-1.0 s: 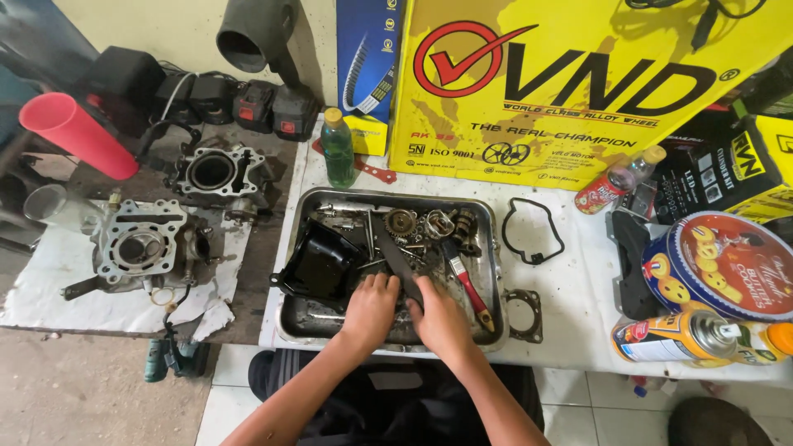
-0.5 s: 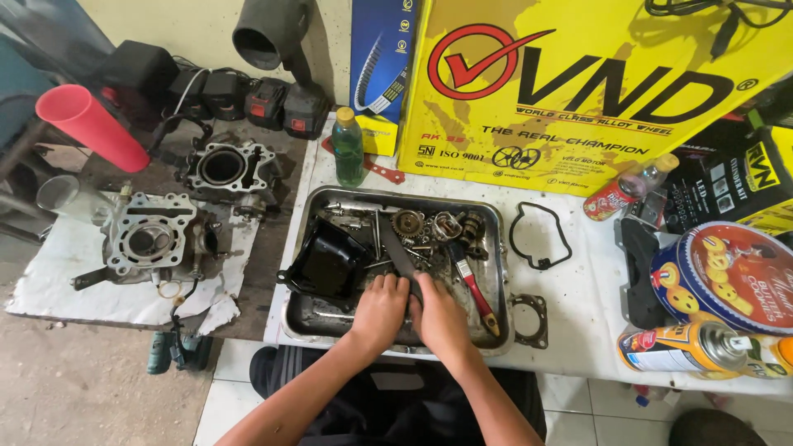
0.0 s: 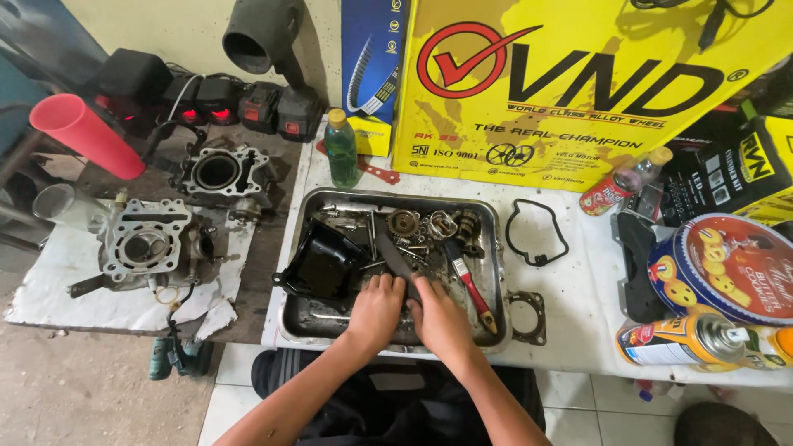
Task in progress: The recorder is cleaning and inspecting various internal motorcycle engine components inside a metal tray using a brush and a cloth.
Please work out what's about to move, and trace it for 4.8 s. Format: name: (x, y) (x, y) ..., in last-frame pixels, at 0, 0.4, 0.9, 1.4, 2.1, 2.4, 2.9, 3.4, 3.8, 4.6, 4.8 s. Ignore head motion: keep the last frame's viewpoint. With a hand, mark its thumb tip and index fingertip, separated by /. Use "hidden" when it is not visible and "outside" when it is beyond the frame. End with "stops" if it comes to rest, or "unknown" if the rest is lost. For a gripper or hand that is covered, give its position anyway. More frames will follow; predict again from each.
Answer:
long flat dark metal file: (399, 265) (403, 266) (412, 279) (408, 273) (413, 279) (418, 284) (418, 284) (461, 268) (472, 276) (498, 279) (510, 279)
small curved silver metal plate: hidden hidden hidden hidden hidden hidden hidden (399, 291) (444, 296) (443, 302) (447, 305)
left hand: (395, 293)/(396, 290) (391, 305)/(396, 289) (392, 297)/(394, 287) (397, 295)/(399, 290) (392, 299)/(396, 291) (390, 299)/(394, 288) (394, 298)/(397, 291) (398, 307)/(405, 295) (415, 327)/(427, 302) (426, 322)/(425, 298) (430, 323)/(430, 303)
right hand: (411, 306)/(413, 282) (418, 308)/(421, 279) (425, 317)/(429, 292) (420, 312)/(421, 288) (428, 316)/(429, 292) (432, 323)/(435, 299) (433, 321)/(433, 298) (458, 304)/(470, 276) (465, 301)/(470, 271) (463, 328)/(480, 303) (454, 320)/(473, 300)

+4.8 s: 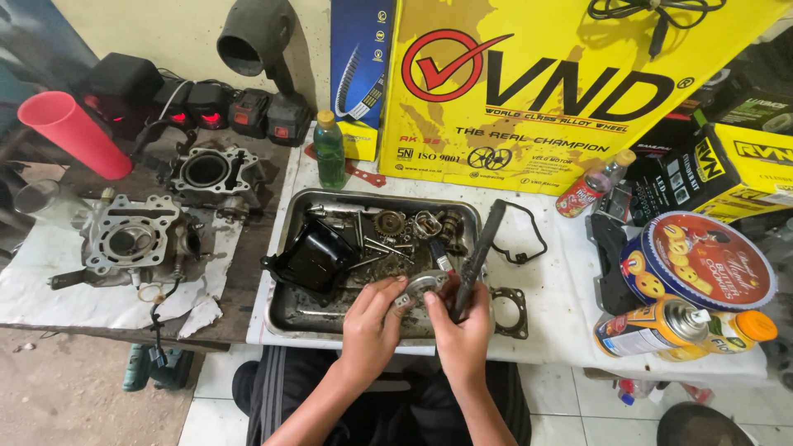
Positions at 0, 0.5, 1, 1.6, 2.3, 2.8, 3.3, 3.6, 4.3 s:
long flat dark metal file: (478, 259) (469, 258) (529, 291) (448, 291) (394, 294) (419, 294) (459, 304) (443, 282) (399, 294)
small curved silver metal plate: (421, 284) (425, 286) (390, 275) (394, 299) (380, 297) (384, 299) (414, 324) (402, 322) (388, 330)
left hand: (406, 301)/(405, 281) (408, 308)/(411, 285) (382, 295)/(375, 279) (389, 309)/(382, 303) (377, 307)/(373, 303) (385, 300)/(385, 307) (393, 331)/(401, 314) (391, 321)/(400, 307) (381, 325)/(392, 316)
right hand: (428, 299)/(445, 280) (432, 290)/(464, 273) (492, 322)/(508, 312) (448, 337)/(462, 302) (410, 337)/(408, 298) (426, 348)/(432, 308) (440, 324)/(456, 294) (435, 329)/(445, 299) (409, 333)/(413, 302)

